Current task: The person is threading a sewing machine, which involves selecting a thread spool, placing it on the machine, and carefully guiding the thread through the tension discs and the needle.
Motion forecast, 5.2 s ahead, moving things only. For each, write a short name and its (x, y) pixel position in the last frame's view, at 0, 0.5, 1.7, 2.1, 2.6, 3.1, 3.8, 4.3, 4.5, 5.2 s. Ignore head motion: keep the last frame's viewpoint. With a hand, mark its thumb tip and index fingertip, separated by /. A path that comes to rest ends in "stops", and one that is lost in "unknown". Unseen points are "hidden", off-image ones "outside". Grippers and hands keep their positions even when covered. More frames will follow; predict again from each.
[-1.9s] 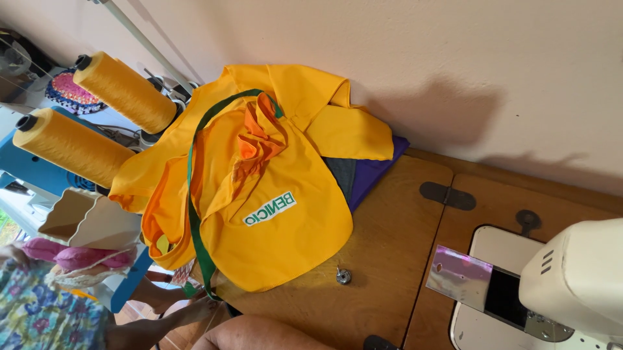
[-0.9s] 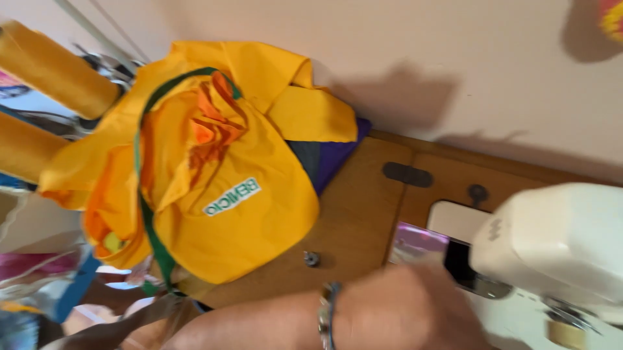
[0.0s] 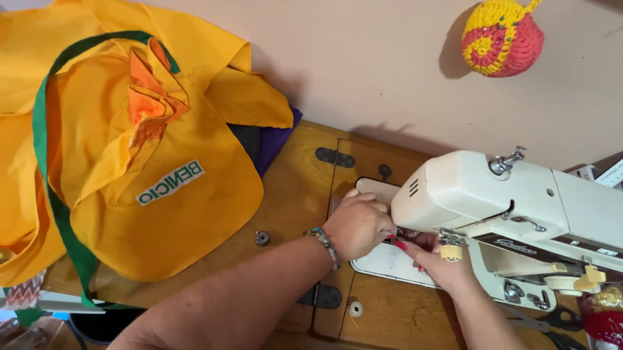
left hand: (391, 231)/(388, 241) (394, 232)/(389, 240) (381, 225)/(382, 228) stops
right hand: (400, 243)/(406, 249) (403, 239)/(402, 237) (416, 232)/(426, 254) (418, 234)/(421, 249) (419, 233)/(420, 244) (417, 233)/(419, 245) (415, 232)/(421, 250) stops

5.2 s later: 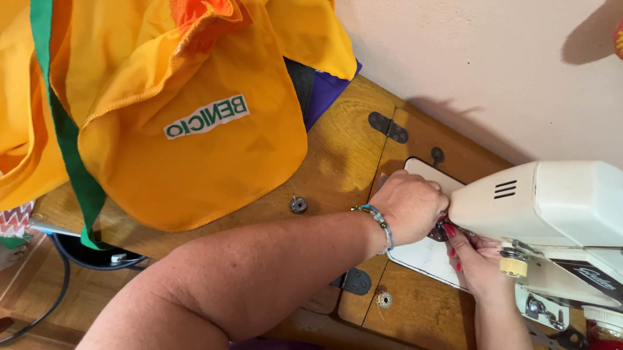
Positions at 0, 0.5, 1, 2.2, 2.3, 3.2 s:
right hand: (453, 227)/(460, 252) (451, 225)/(458, 249) (452, 226)/(468, 255) (454, 225)/(457, 235) (454, 223)/(453, 228) (452, 225)/(458, 245)

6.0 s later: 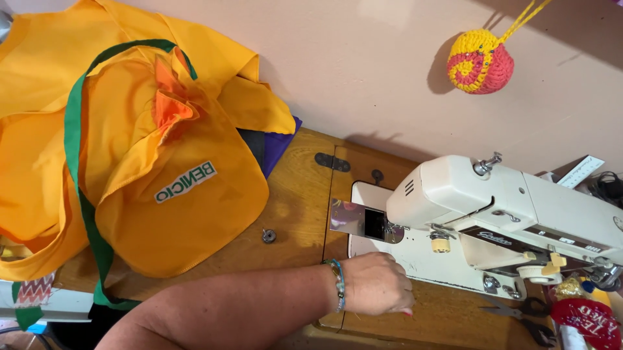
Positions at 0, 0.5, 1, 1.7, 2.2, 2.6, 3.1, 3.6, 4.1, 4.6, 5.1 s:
metal bobbin case: (269, 236) (269, 236) (269, 236) (324, 270) (372, 299) (390, 312) (394, 317) (397, 321) (401, 324) stops
metal bobbin with yellow thread: hidden hidden hidden (357, 296) (387, 309) (397, 309) (392, 313) (390, 312) (388, 311) (388, 319) (386, 316)
left hand: (410, 310)/(395, 303) (410, 321)/(392, 308) (408, 334)/(413, 322) (286, 245)/(276, 231) (370, 303)/(375, 287) (387, 317)/(393, 299) (392, 323)/(394, 307) (393, 321)/(398, 311) (392, 327)/(400, 315) (392, 325)/(407, 318) (400, 333)/(409, 322)

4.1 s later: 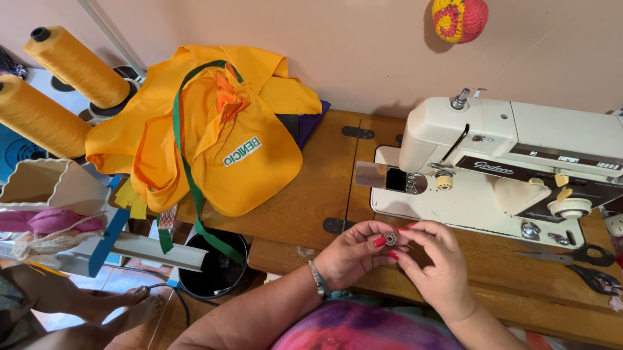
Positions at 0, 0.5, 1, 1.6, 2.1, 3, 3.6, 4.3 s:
metal bobbin case: (390, 239) (391, 245) (391, 244) (387, 244) (388, 245) (402, 254) (409, 259) hidden
left hand: (383, 242)/(391, 233) (383, 240)/(398, 236) (390, 246)/(401, 240) (384, 241)/(397, 235) (385, 243)/(387, 239) (397, 263)/(401, 248) (407, 273)/(401, 273) (394, 168)/(394, 174)
right hand: (397, 252)/(401, 231) (404, 251)/(405, 239) (409, 248)/(407, 243) (426, 244)/(425, 244) (413, 243)/(410, 246) (410, 259)/(410, 248) (416, 260)/(418, 260) (423, 231)/(422, 224)

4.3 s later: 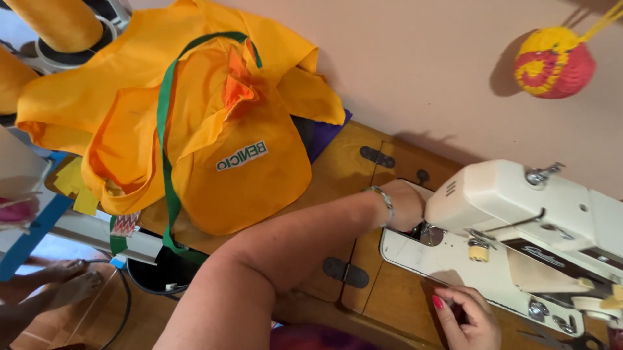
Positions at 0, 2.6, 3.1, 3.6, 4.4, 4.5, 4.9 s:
left hand: (413, 216)/(413, 223) (416, 268)/(419, 271) (425, 306)/(427, 309) (425, 316)/(429, 317) (418, 256)/(435, 236) stops

